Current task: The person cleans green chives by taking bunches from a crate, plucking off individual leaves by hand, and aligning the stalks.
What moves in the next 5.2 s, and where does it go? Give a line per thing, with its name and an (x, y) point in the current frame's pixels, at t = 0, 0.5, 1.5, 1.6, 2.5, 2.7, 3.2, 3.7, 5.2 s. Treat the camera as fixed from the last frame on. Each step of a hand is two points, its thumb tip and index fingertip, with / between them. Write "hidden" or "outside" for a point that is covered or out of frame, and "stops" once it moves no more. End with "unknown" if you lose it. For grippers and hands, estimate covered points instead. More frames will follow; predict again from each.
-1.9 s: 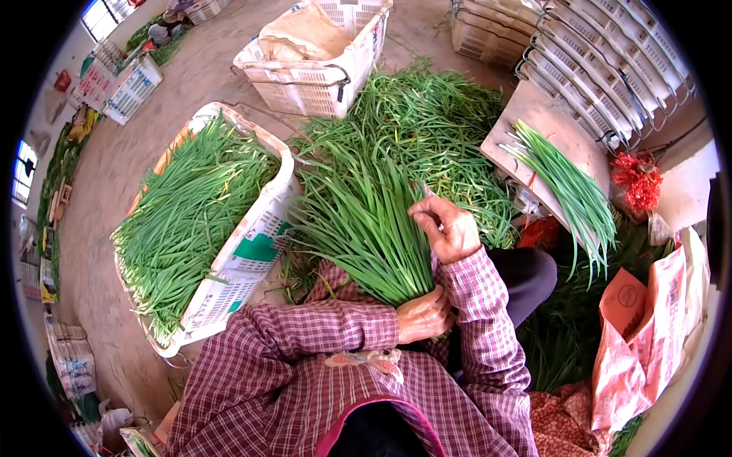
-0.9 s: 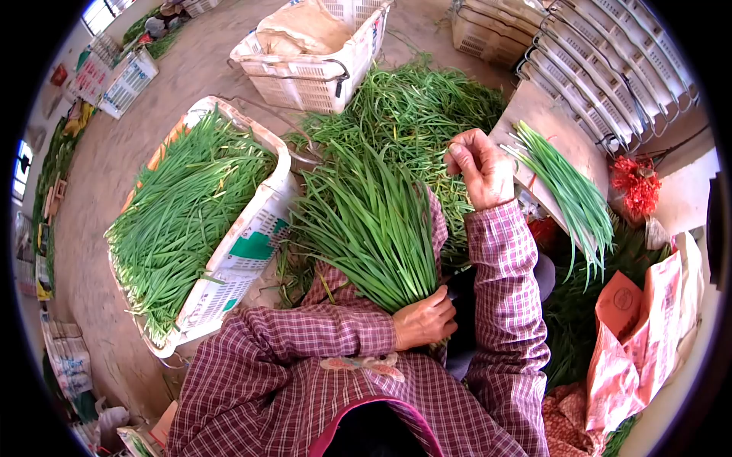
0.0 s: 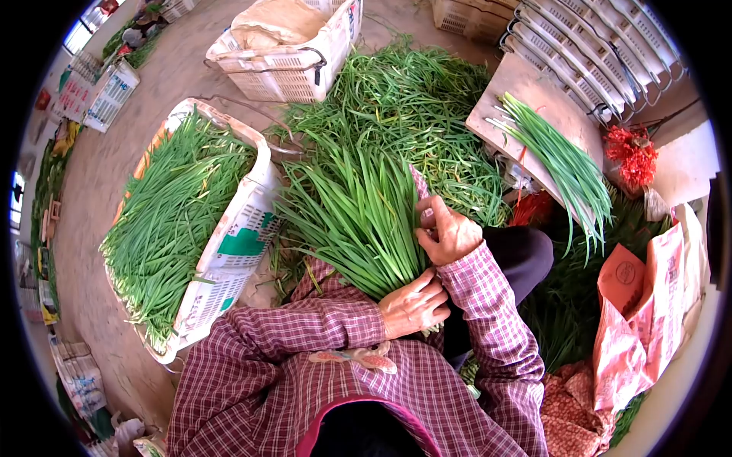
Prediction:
short yellowish chive leaf: hidden hidden (449, 243) (459, 229) (545, 213) hidden hidden hidden hidden
right hand: (425, 228)/(426, 210) (400, 224)/(407, 219) (459, 234)/(455, 230) (469, 233)/(461, 230) (534, 225)/(534, 212) (482, 213)/(481, 197) (417, 270)/(418, 265) (427, 264)/(427, 263) (419, 240)/(411, 235)

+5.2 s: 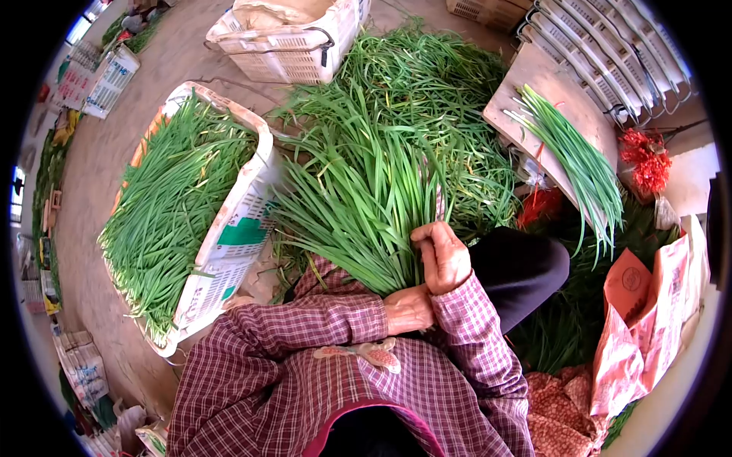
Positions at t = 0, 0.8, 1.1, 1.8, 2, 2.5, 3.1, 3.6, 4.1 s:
bunch of green chives: (368, 217) (372, 215) (372, 214) (371, 214) (370, 215) (376, 214) (368, 201) (366, 210) (370, 203)
single chive stalk: hidden hidden hidden hidden (394, 255) (486, 214) hidden hidden hidden
left hand: (428, 299)/(446, 299) (430, 311)/(439, 306) (436, 320)/(431, 321) (431, 312)/(446, 296) (427, 300)/(443, 288) (425, 298)/(423, 294) (437, 307)/(446, 310) (424, 313)/(433, 306) (432, 295)/(451, 289)
right hand: (431, 240)/(423, 234) (424, 254)/(427, 239) (426, 254)/(428, 242) (414, 261)/(420, 252) (415, 276)/(419, 270) (463, 238)/(460, 235) (359, 226)/(372, 221) (411, 181)/(409, 186) (369, 232)/(372, 228)

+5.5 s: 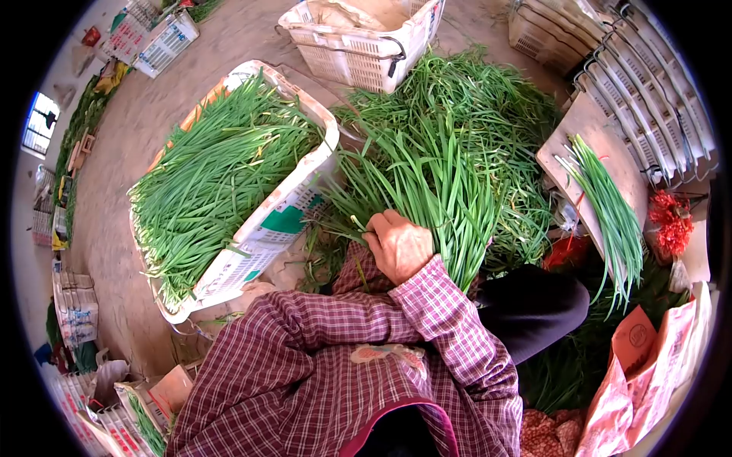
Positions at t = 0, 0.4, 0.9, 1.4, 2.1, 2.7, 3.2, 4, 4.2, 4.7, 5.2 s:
bunch of green chives: (432, 206) (438, 212) (423, 224) (422, 222) (424, 218) (318, 115) (299, 105) (312, 130) (303, 136) (301, 144) (305, 154)
left hand: (461, 332)/(472, 323) (452, 321)/(457, 314) (453, 330)/(453, 323) (453, 329)/(453, 324) (459, 329)/(455, 325) (191, 39)/(193, 23) (159, 54)/(159, 49) (146, 79)/(144, 70) (142, 86)/(142, 74) (138, 95)/(138, 77) (142, 98)/(142, 76)
right hand: (369, 237)/(377, 232) (341, 221)/(344, 207) (462, 157)/(470, 160) (490, 116)/(495, 118) (467, 103)/(470, 76) (435, 166)/(431, 139) (496, 127)/(490, 118) (448, 259)/(450, 225) (474, 188)/(469, 174) (429, 155)/(434, 134) (401, 157)/(382, 119)

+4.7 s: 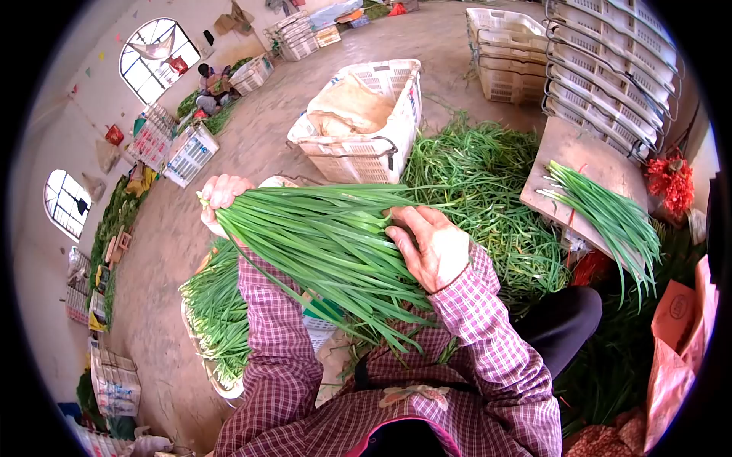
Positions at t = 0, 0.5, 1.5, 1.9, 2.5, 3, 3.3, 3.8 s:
bunch of green chives: (320, 242) (322, 248) (320, 239) (326, 248) (305, 233) (292, 207) (295, 194) (374, 155)
long green chive leaf: hidden (366, 227) (409, 169) (426, 145) (472, 180) hidden hidden hidden
left hand: (208, 214)/(205, 202) (212, 217)/(210, 202) (281, 193)/(280, 182) (304, 206)/(303, 193) (220, 170)/(221, 160) (184, 148)/(187, 142) (203, 121)/(203, 121) (494, 151)/(490, 142)
right hand: (396, 232)/(397, 218) (377, 238)/(362, 218) (450, 169)/(447, 165) (471, 128)/(468, 126) (492, 172)/(496, 168) (461, 199)/(466, 194) (449, 204)/(456, 184) (405, 181)/(412, 134)

